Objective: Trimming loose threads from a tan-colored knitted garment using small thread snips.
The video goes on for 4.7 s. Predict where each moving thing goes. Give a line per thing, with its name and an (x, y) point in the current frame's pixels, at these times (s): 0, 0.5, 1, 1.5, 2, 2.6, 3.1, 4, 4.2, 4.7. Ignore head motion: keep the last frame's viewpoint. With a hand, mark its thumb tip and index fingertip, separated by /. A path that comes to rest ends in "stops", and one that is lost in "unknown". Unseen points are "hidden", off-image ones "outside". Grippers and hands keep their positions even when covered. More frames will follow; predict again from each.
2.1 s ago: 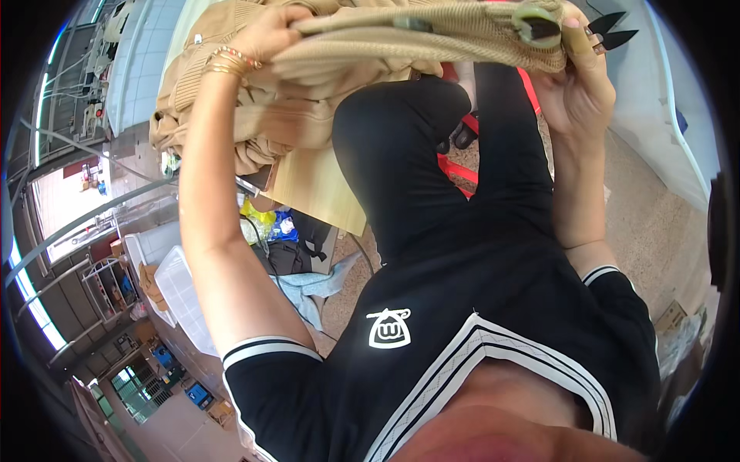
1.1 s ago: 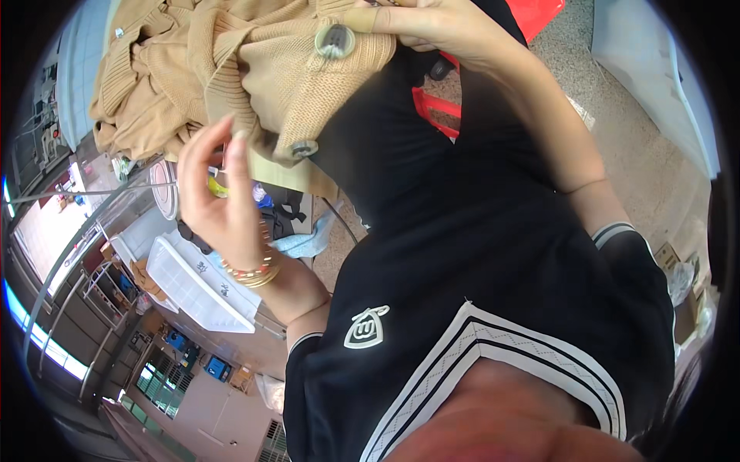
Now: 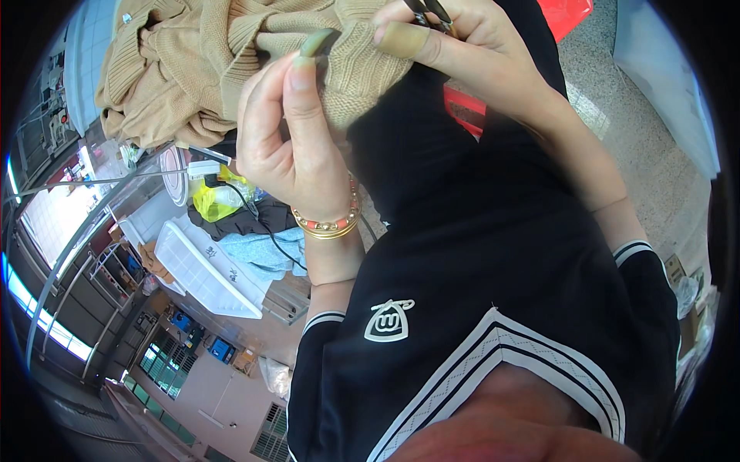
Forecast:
tan knitted cardigan with buttons: (330, 52) (335, 62) (330, 49) (314, 42) (314, 32) (311, 22) (327, 48) (301, 21) (311, 17) (312, 18)
small metal thread snips: (428, 13) (433, 17) (432, 15) (428, 20) (429, 24) (420, 23) (434, 7) (376, 30) (385, 29) (383, 28)
left hand: (295, 64)/(298, 53) (295, 67)/(308, 43) (320, 75)/(309, 66) (324, 69)/(317, 64) (345, 68)/(321, 63) (332, 57)/(316, 55) (299, 53)/(287, 46) (311, 56)/(293, 49) (322, 59)/(304, 52) (310, 55)/(293, 46)
right hand: (379, 34)/(365, 46) (374, 51)/(350, 24) (366, 45)/(358, 34) (368, 44)/(357, 36) (356, 62)/(347, 32) (357, 44)/(349, 27) (399, 22)/outside (427, 35)/(429, 9) (444, 40)/(452, 15) (394, 48)/(418, 26)

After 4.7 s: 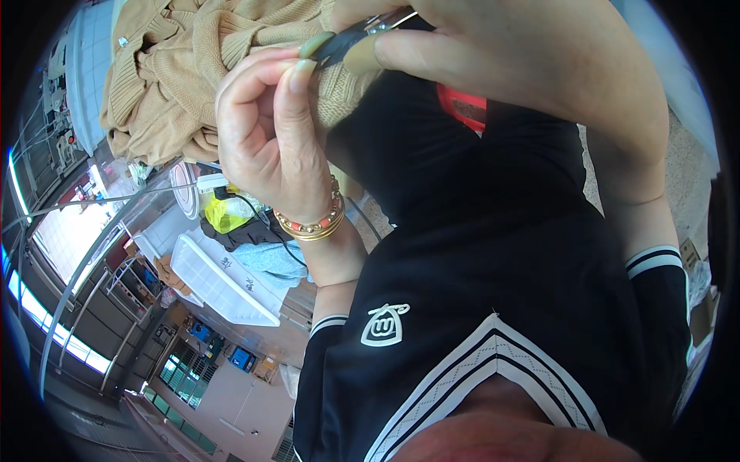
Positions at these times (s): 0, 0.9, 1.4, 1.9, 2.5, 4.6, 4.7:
tan knitted cardigan with buttons: (295, 29) (296, 91) (294, 92) (321, 41) (326, 14) outside outside
small metal thread snips: (364, 31) (410, 12) outside outside (435, 20) outside outside
left hand: (297, 65)/(280, 58) (257, 143)/(260, 121) (272, 162)/(256, 142) (308, 80)/(291, 70) (348, 50)/(334, 38) (309, 33)/(300, 34) (307, 30)/(298, 33)
right hand: (377, 50)/(399, 25) (361, 62)/(364, 33) outside (428, 4)/outside (385, 40)/(364, 23) (369, 8)/outside (375, 7)/outside

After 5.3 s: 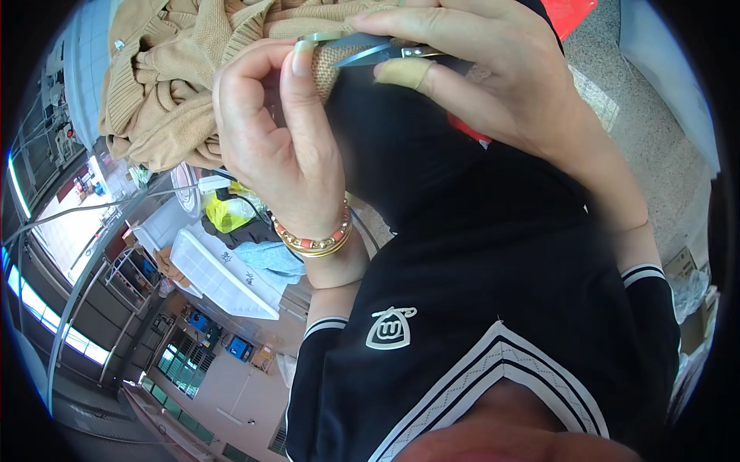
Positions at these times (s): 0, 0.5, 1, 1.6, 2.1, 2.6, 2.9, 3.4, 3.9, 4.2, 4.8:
tan knitted cardigan with buttons: (295, 25) (287, 20) (282, 17) (277, 59) (286, 107) (330, 98) (314, 78) (295, 67) (284, 61) (304, 53) (300, 47)
small metal thread snips: (393, 51) (368, 48) (355, 51) (373, 57) (389, 46) (442, 45) (476, 47) (385, 56) (393, 36) (402, 36) (399, 42)
left hand: (298, 50)/(294, 54) (289, 55)/(285, 57) (288, 54)/(276, 56) (260, 117)/(246, 102) (316, 172)/(300, 153) (297, 146)/(285, 119) (320, 126)/(298, 102) (332, 112)/(295, 88) (337, 79)/(302, 71) (330, 74)/(306, 69) (309, 71)/(300, 73)
right hand: (406, 79)/(378, 19) (382, 64)/(347, 6) (405, 68)/(358, 5) (386, 66)/(330, 12) (355, 89)/(347, 51) (458, 2)/outside (405, 70)/(365, 15) (358, 69)/(336, 42) (352, 61)/(335, 45) (367, 63)/(341, 47) (377, 65)/(333, 50)

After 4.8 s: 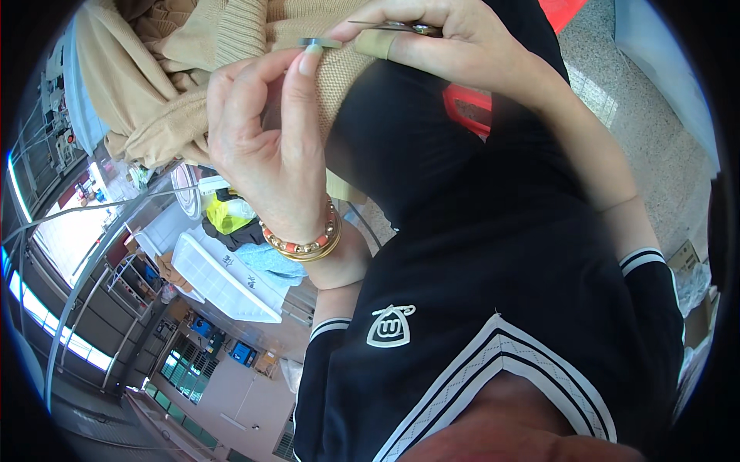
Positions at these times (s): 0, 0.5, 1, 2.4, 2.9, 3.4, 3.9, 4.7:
tan knitted cardigan with buttons: (301, 32) (304, 30) (295, 32) (280, 26) (277, 37) (292, 71) (300, 93) (305, 50)
small metal thread snips: (399, 27) (400, 21) (399, 22) (357, 42) (345, 47) (363, 41) (393, 38) (512, 2)
left hand: (310, 55)/(300, 58) (293, 51)/(288, 55) (313, 54)/(296, 55) (298, 64)/(285, 68) (320, 69)/(300, 71) (300, 99)/(273, 100) (288, 148)/(274, 117) (243, 128)/(226, 114)
right hand: (377, 49)/(333, 36) (361, 47)/(333, 36) (360, 46)/(331, 35) (359, 53)/(344, 20) (354, 48)/(346, 24) (370, 55)/(347, 19) (359, 75)/(343, 33) (463, 18)/(467, 15)

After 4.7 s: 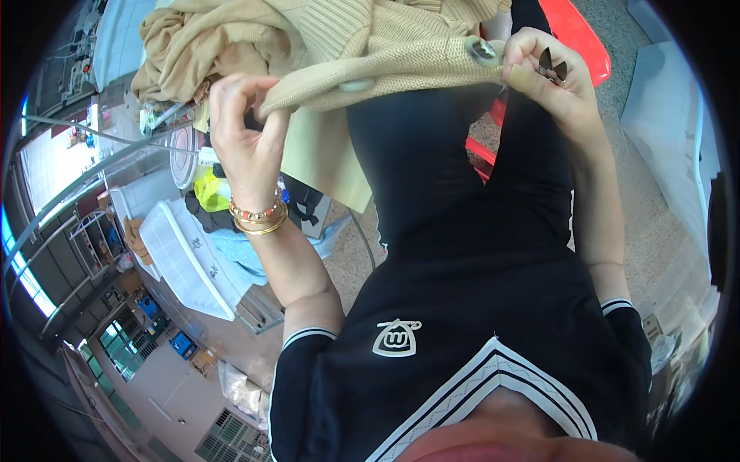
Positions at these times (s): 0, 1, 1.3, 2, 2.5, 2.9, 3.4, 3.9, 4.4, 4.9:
tan knitted cardigan with buttons: (376, 52) (388, 95) (378, 73) (375, 86) (385, 79) (387, 82) (387, 83) (381, 76) (383, 81) (383, 49)
small metal thread snips: (552, 69) (486, 86) (460, 94) (450, 59) (452, 57) (453, 54) (472, 58) (442, 81) (430, 74) (437, 71)
left hand: (282, 103)/(274, 83) (319, 133)/(306, 112) (386, 120)/(371, 94) (337, 88)/(333, 82) (374, 81)/(363, 72) (362, 70)/(361, 66) (366, 61)/(362, 58) (360, 58)/(353, 57) (362, 61)/(356, 58) (367, 70)/(357, 66)
right hand: (510, 71)/(513, 70) (484, 38)/(477, 18) (435, 104)/(413, 64) (405, 80)/(392, 45) (407, 73)/(396, 47) (406, 72)/(391, 42) (437, 84)/(429, 9) (435, 94)/(432, 57) (436, 88)/(417, 36) (437, 76)/(423, 49)

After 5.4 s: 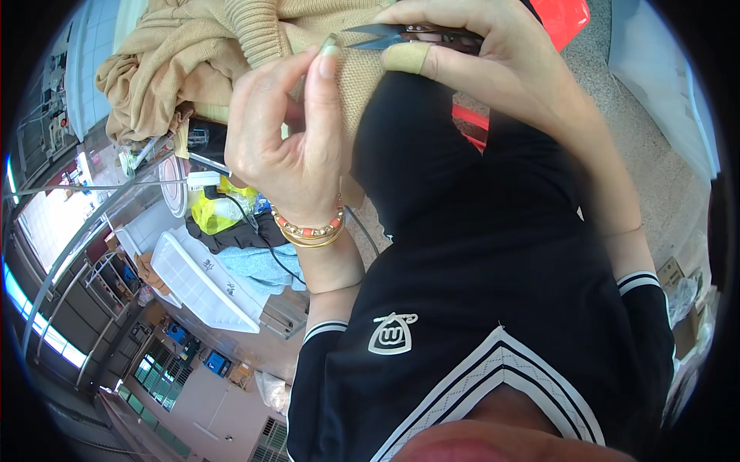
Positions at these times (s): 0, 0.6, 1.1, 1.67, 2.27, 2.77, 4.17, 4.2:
tan knitted cardigan with buttons: (330, 46) (334, 66) (333, 70) (327, 72) (333, 91) (413, 137) (339, 87) (336, 85)
small metal thread snips: (407, 36) (386, 30) (379, 34) (384, 35) (436, 16) (635, 32) (406, 71) (403, 69)
left hand: (322, 56)/(314, 49) (304, 66)/(302, 56) (304, 64)/(300, 58) (298, 76)/(292, 61) (317, 147)/(311, 127) (358, 202)/(355, 154) (342, 116)/(307, 98) (340, 114)/(305, 95)
right hand: (404, 58)/(381, 20) (388, 44)/(355, 13) (395, 46)/(348, 18) (389, 54)/(350, 21) (393, 53)/(390, 33) (582, 25)/(577, 17) (397, 72)/(350, 56) (393, 70)/(346, 52)

